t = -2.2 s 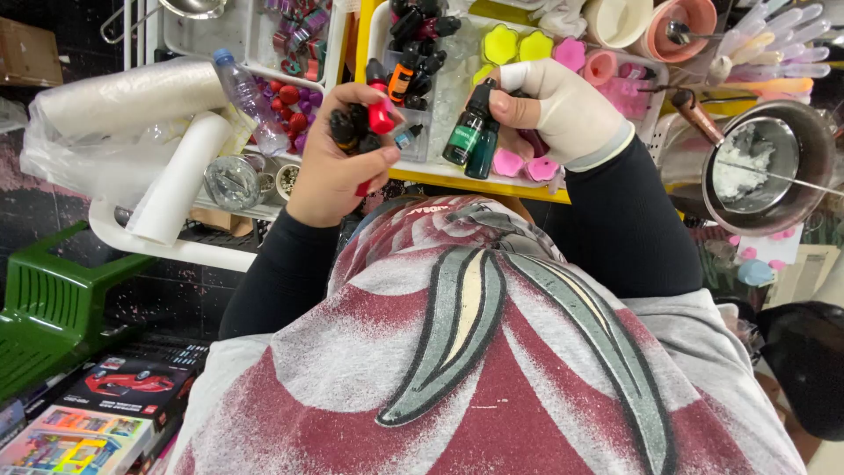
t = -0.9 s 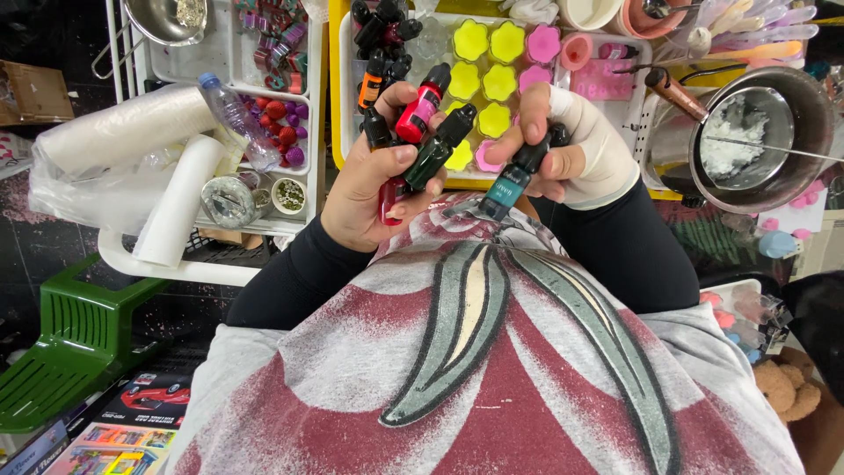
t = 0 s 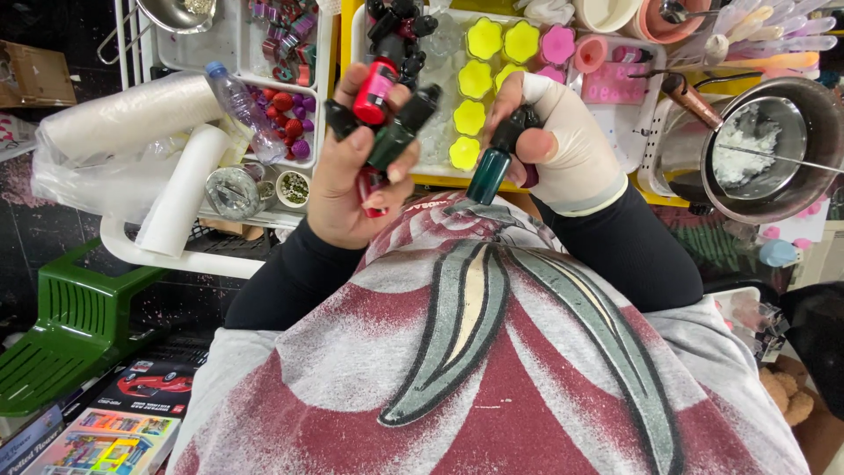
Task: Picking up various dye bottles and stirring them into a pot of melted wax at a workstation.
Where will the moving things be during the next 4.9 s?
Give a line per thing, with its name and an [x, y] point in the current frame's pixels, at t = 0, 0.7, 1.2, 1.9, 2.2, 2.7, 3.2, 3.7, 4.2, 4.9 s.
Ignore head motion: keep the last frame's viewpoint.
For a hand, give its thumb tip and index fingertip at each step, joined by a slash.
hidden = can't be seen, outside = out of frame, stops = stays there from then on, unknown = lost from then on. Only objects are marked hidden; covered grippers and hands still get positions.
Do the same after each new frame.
bunch of red, pink and amber dye bottles: [363, 121] [358, 131] [326, 140] [326, 151] [339, 159] [292, 142] [267, 143] [290, 136] [334, 136] [374, 130]
dark green dye bottle: [402, 128] [399, 140] [376, 169] [388, 128] [399, 130] [344, 110] [322, 111] [346, 107] [393, 111] [419, 131]
teal-labelled dye bottle: [494, 161] [479, 172] [398, 149] [331, 98] [330, 98] [299, 90] [284, 98] [311, 91] [361, 87] [435, 149]
light green dye bottle: hidden hidden hidden hidden hidden hidden hidden [423, 117] [480, 160] [494, 141]
dark purple dye bottle: [529, 152] [466, 138] [428, 130] [407, 133] [400, 134] [391, 135] [387, 138] [381, 142] hidden hidden
left hand: [360, 135]/[358, 79] [358, 146]/[353, 88] [333, 169]/[327, 103] [381, 162]/[330, 132] [392, 162]/[345, 139] [347, 147]/[285, 111] [319, 148]/[252, 116] [340, 143]/[278, 108] [384, 145]/[323, 105] [383, 137]/[370, 69]
right hand: [540, 142]/[503, 121] [520, 129]/[497, 123] [416, 131]/[399, 117] [410, 99]/[420, 90] [377, 136]/[394, 124] [399, 143]/[405, 134] [383, 110]/[376, 102] [441, 102]/[436, 89] [513, 133]/[492, 118] [493, 125]/[465, 100]

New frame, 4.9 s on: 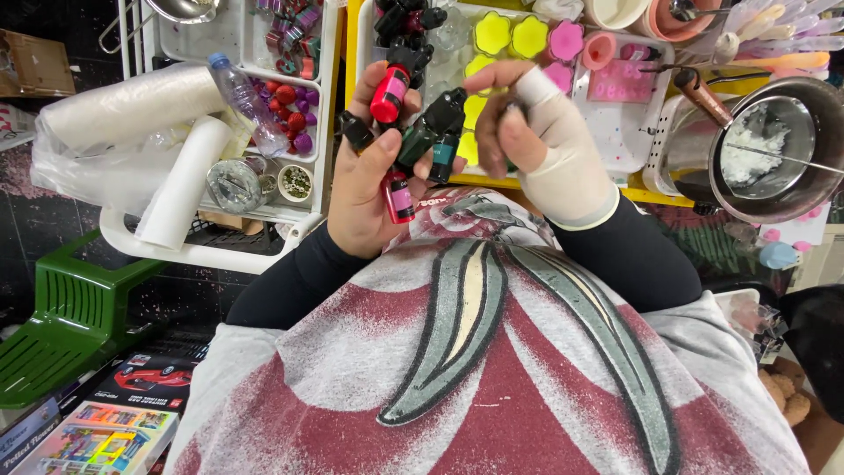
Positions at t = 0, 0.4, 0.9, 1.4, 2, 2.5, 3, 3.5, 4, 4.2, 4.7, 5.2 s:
bunch of red, pink and amber dye bottles: [384, 128] [454, 132] [387, 129] [394, 128] [376, 97] [400, 104] [391, 113] [393, 128] [393, 127] [398, 127] [416, 104] [416, 104]
dark green dye bottle: [429, 129] [450, 152] [421, 127] [425, 121] [408, 127] hidden hidden hidden hidden hidden hidden hidden
teal-labelled dye bottle: [444, 148] [468, 170] [518, 149] [447, 142] [433, 121] [466, 109] [478, 131] [480, 137] [491, 130] [490, 133] [490, 134] [495, 143]
light green dye bottle: [503, 140] [510, 131] [560, 134] [467, 125] [483, 114] [496, 105] [506, 122] [505, 127] [516, 126] [515, 129] [516, 133] [530, 139]
left hand: [393, 135]/[380, 67] [413, 153]/[414, 71] [393, 145]/[354, 92] [414, 142]/[393, 113] [395, 124]/[395, 96] [416, 141]/[422, 105] [393, 143]/[398, 128] [380, 161]/[406, 141] [403, 128]/[409, 107] [400, 134]/[408, 111] [402, 121]/[387, 85] [502, 181]/[483, 91]
right hand: [506, 123]/[476, 99] [485, 148]/[475, 125] [543, 133]/[519, 91] [430, 117]/[422, 109] [400, 141]/[410, 108] [477, 97]/[459, 65] [485, 116]/[472, 92] [482, 124]/[468, 99] [498, 113]/[487, 94] [497, 117]/[487, 98] [506, 115]/[488, 97] [500, 134]/[493, 110]

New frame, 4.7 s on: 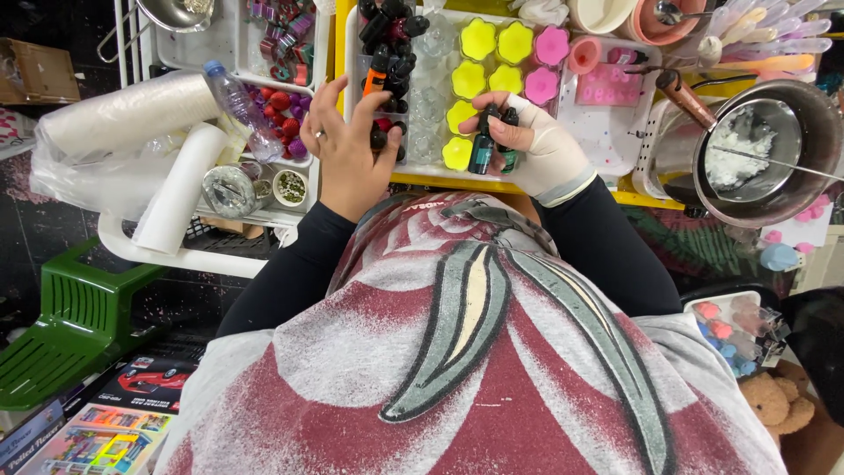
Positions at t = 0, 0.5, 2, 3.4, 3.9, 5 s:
teal-labelled dye bottle: [483, 142] [484, 153] [549, 161] [734, 146] outside [720, 158]
light green dye bottle: [509, 141] [534, 149] [632, 168] [393, 103] [405, 121] [405, 121]
left hand: [397, 131]/[382, 96] [491, 190]/[471, 101] [529, 152]/[563, 142] [329, 124]/[305, 84] [299, 110]/[262, 85] [503, 134]/[511, 129]
right hand: [498, 124]/[481, 105] [489, 144]/[482, 120] [531, 204]/[581, 110] [720, 137]/[705, 117] outside/[795, 134] [779, 176]/[690, 143]

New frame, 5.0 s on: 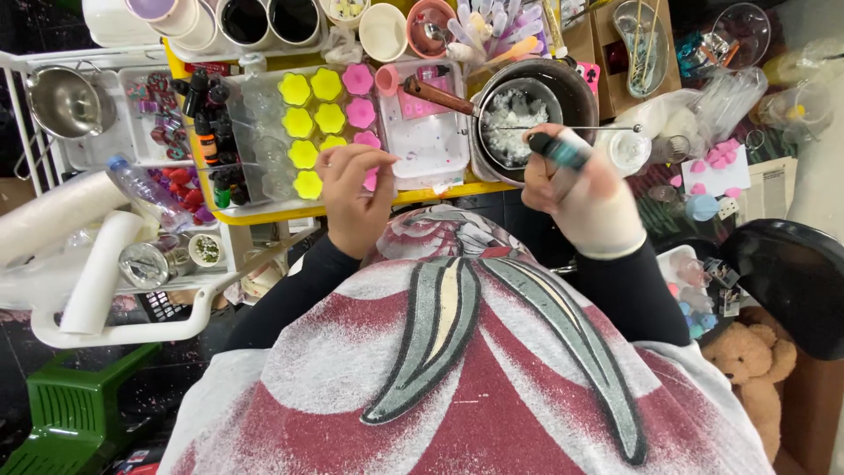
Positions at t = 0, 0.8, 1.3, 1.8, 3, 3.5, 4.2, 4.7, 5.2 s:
teal-labelled dye bottle: [559, 150] [569, 159] [565, 135] [521, 147] [453, 171] [426, 182] [435, 179] [441, 186] [539, 152]
left hand: [387, 167]/[390, 161] [400, 175]/[403, 170] [405, 175]/[408, 172] [406, 175]/[411, 170] [449, 197]/[458, 170] [428, 204]/[427, 171] [437, 198]/[436, 166] [440, 200]/[456, 176] [401, 173]/[413, 150]
right hand: [602, 158]/[538, 141] [551, 192]/[579, 118] [623, 145]/[546, 150] [495, 178]/[522, 115] [468, 228]/[477, 137] [481, 199]/[483, 196] [565, 207]/[563, 199] [449, 217]/[436, 147] [503, 166]/[544, 103]

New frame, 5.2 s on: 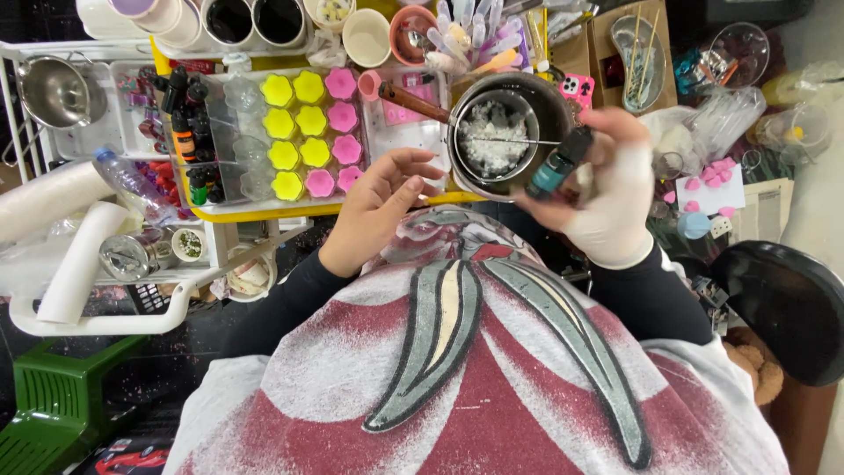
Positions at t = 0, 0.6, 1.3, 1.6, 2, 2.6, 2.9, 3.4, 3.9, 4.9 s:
teal-labelled dye bottle: [559, 164] [552, 163] [333, 127] [350, 109] [357, 120] [362, 128] stops
thin metal stirring rod: [527, 141] [527, 141] [527, 141] [520, 139] [496, 138] [510, 170] [511, 154] [505, 147] [508, 150] [516, 153]
small steel wax pot with wooden handle: [496, 133] [496, 133] [496, 133] [483, 130] [480, 129] [477, 134] [478, 129] stops
left hand: [417, 179]/[429, 156] [427, 184]/[441, 165] [358, 121]/[352, 106] [385, 93]/[365, 67] [384, 108]/[374, 100] [388, 112]/[375, 105] stops
right hand: [522, 176]/[567, 116] [551, 205]/[525, 138] [570, 144]/[604, 107] [562, 150]/[575, 135] [513, 150]/[514, 152] [517, 196]/[519, 199] [526, 158]/[527, 158] [523, 152]/[525, 158] [530, 152]/[529, 156] [551, 179]/[541, 174]

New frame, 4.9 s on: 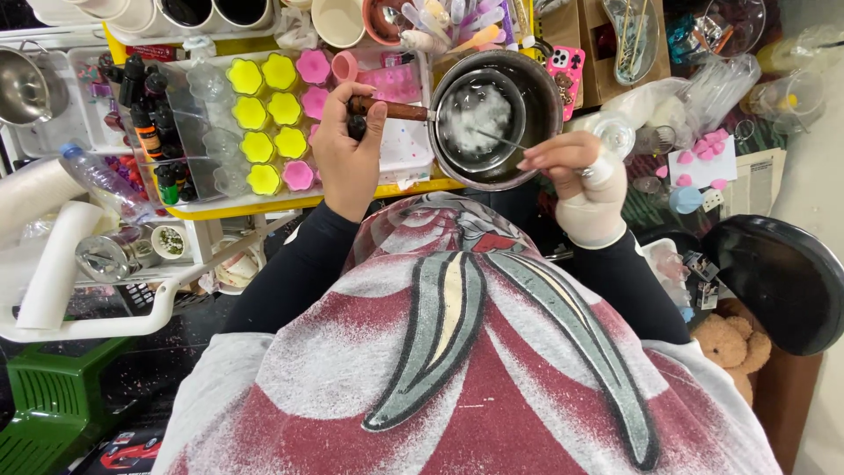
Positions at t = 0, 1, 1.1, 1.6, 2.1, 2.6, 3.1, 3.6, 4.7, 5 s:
thin metal stirring rod: [517, 146] [500, 138] [503, 145] [493, 142] [493, 140] [498, 153] [505, 152] [512, 141] [509, 147] [509, 120]
right hand: [552, 170]/[541, 165] [513, 162]/[501, 165] [519, 149]/[508, 150] [495, 157]/[488, 155] [499, 159]/[488, 151] [515, 158]/[505, 158] [524, 152]/[516, 148] [529, 147]/[520, 131] [528, 152]/[519, 142] [532, 127]/[526, 118]

